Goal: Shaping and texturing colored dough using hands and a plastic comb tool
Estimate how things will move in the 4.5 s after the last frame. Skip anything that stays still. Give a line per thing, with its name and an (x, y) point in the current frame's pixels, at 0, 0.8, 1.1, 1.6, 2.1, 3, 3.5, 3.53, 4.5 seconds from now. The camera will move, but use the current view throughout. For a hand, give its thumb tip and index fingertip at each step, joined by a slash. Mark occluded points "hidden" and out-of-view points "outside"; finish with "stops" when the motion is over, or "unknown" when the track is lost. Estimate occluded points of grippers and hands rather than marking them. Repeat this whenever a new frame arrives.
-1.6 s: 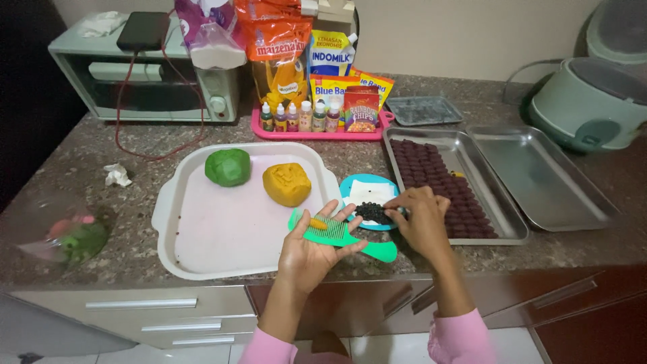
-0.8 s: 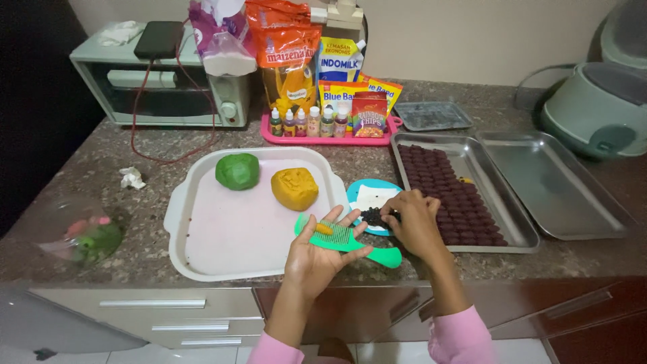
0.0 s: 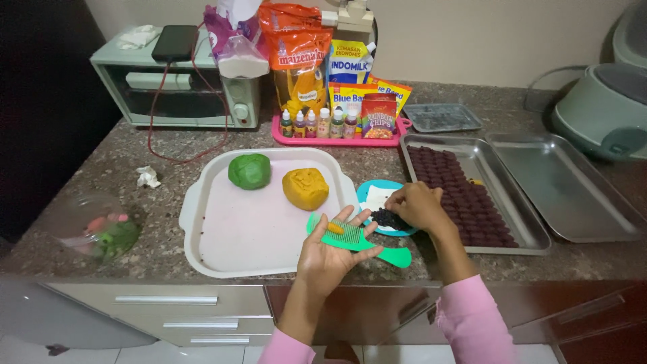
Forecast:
right hand: (388, 207)/(388, 208) (390, 211)/(388, 211) (386, 213)/(385, 214) (390, 208)/(387, 206) (332, 233)/(332, 230) (387, 203)/(385, 202) (387, 217)/(383, 215) (387, 217)/(384, 215) (386, 225)/(385, 221)

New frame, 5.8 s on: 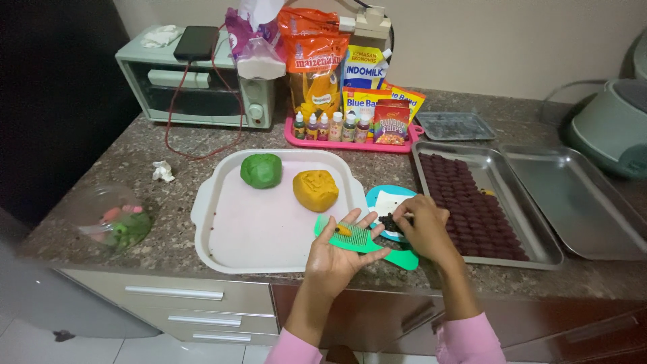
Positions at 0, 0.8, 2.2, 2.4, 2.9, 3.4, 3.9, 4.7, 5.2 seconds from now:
green plastic comb: (366, 243) (357, 246) (422, 239) (456, 222) (453, 202) stops
small ridged yellow dough roll: (344, 232) (345, 232) (405, 227) (445, 208) (497, 180) (484, 187) stops
left hand: (334, 216)/(360, 211) (337, 217)/(358, 208) (390, 207)/(422, 202) (425, 190)/(456, 188) (427, 168)/(455, 171) (429, 170)/(457, 173) (427, 169)/(452, 174) stops
right hand: (397, 221)/(397, 220) (344, 222)/(342, 225) (411, 244)/(415, 226) (447, 213)/(449, 201) (495, 181)/(496, 178) (492, 187)/(484, 183) (497, 183)/(493, 182) (490, 183)/(486, 182) (497, 180)/(493, 176)

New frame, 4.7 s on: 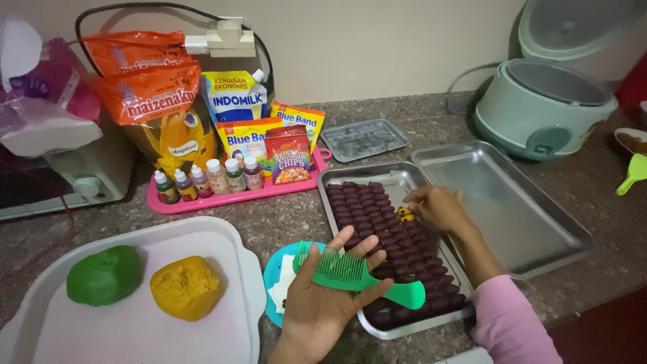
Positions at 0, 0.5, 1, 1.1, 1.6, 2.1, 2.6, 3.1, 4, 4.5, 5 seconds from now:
green plastic comb: (360, 277) (362, 278) (252, 292) (194, 307) (142, 343) (149, 347) (148, 350) (147, 348) (149, 346) (148, 349) (147, 352)
left hand: (313, 245)/(351, 231) (316, 244)/(353, 230) (174, 274)/(220, 242) (106, 304)/(155, 261) (57, 350)/(107, 309) (82, 340)/(128, 309) (73, 342)/(127, 305) stops
right hand: (410, 206)/(406, 204) (416, 202)/(412, 197) (343, 245)/(340, 233) (300, 270)/(293, 257) (180, 276)/(183, 258) (185, 267)/(190, 262) (201, 255)/(196, 259) (187, 259)/(181, 253) (195, 264)/(183, 262) (190, 272)/(190, 248) (202, 252)/(200, 249)

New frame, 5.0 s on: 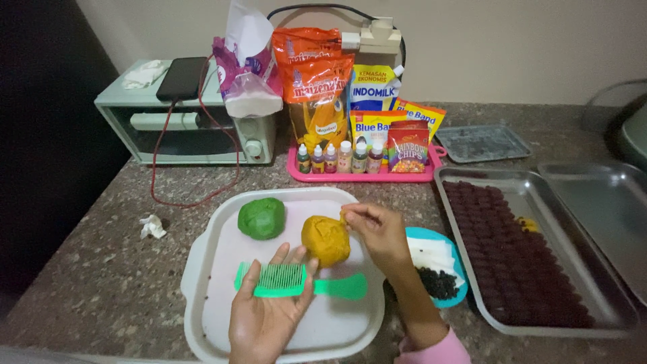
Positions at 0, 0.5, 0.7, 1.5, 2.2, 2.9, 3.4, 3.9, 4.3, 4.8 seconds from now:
green plastic comb: (300, 283) (302, 285) (306, 281) (305, 286) (303, 292) (308, 299) (311, 305) (324, 314) (324, 312) (306, 303)
small lump of yellow dough: (344, 217) (343, 214) (343, 224) hidden hidden (292, 323) (288, 333) (293, 331) (294, 328) (289, 330)
left hand: (258, 262)/(287, 247) (254, 260)/(294, 248) (254, 258)/(293, 245) (258, 258)/(287, 244) (261, 265)/(289, 256) (277, 276)/(304, 264) (277, 282)/(306, 272) (278, 285)/(306, 276) (278, 284)/(306, 274) (277, 281)/(305, 266)
right hand: (348, 216)/(343, 213) (342, 215)/(339, 211) (342, 222)/(337, 220) (347, 227)/(341, 219) (341, 227)/(334, 222) (296, 343)/(285, 331) (296, 334)/(286, 336) (337, 231)/(330, 222) (336, 225)/(333, 222) (296, 333)/(289, 329)

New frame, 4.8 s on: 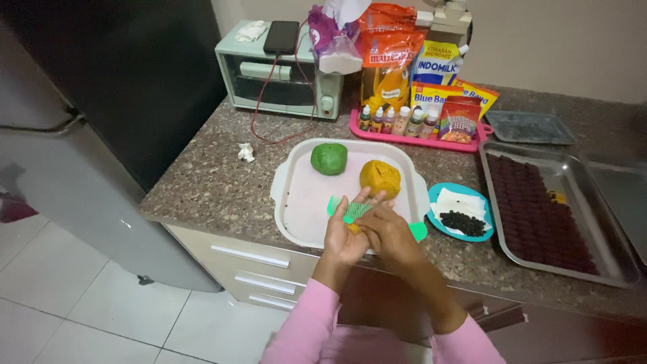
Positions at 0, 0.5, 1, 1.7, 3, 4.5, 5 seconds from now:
green plastic comb: (366, 214) (365, 214) (364, 215) (373, 218) (372, 214) (462, 138) (446, 89)
small lump of yellow dough: (354, 227) hidden hidden (353, 230) hidden hidden (447, 118)
left hand: (347, 195)/(369, 187) (349, 195)/(371, 189) (348, 196)/(372, 190) (346, 197)/(372, 190) (348, 195)/(372, 189) (415, 123)/(436, 101) (415, 58)/(447, 51)
right hand: (363, 225)/(356, 223) (352, 229)/(349, 226) (351, 230)/(347, 223) (358, 234)/(351, 225) (360, 235)/(358, 228) (431, 104)/(417, 96) (434, 85)/(428, 51)

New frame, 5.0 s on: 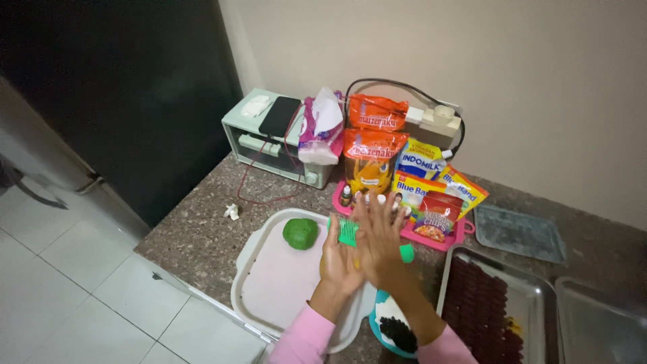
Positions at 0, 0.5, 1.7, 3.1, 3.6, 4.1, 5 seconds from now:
green plastic comb: (359, 239) (387, 230) (325, 363) (319, 243) (329, 198) (340, 234) outside
left hand: (335, 207)/(371, 199) (328, 186)/(359, 177) (284, 322)/(321, 314) (292, 204)/(324, 202) (302, 158)/(343, 159) (309, 213)/(324, 203) (255, 309)/(286, 302)
right hand: (360, 224)/(361, 191) (350, 213)/(351, 182) (300, 336)/(310, 299) (315, 228)/(320, 196) (334, 190)/(336, 158) (324, 242)/(322, 213) (284, 312)/(290, 284)

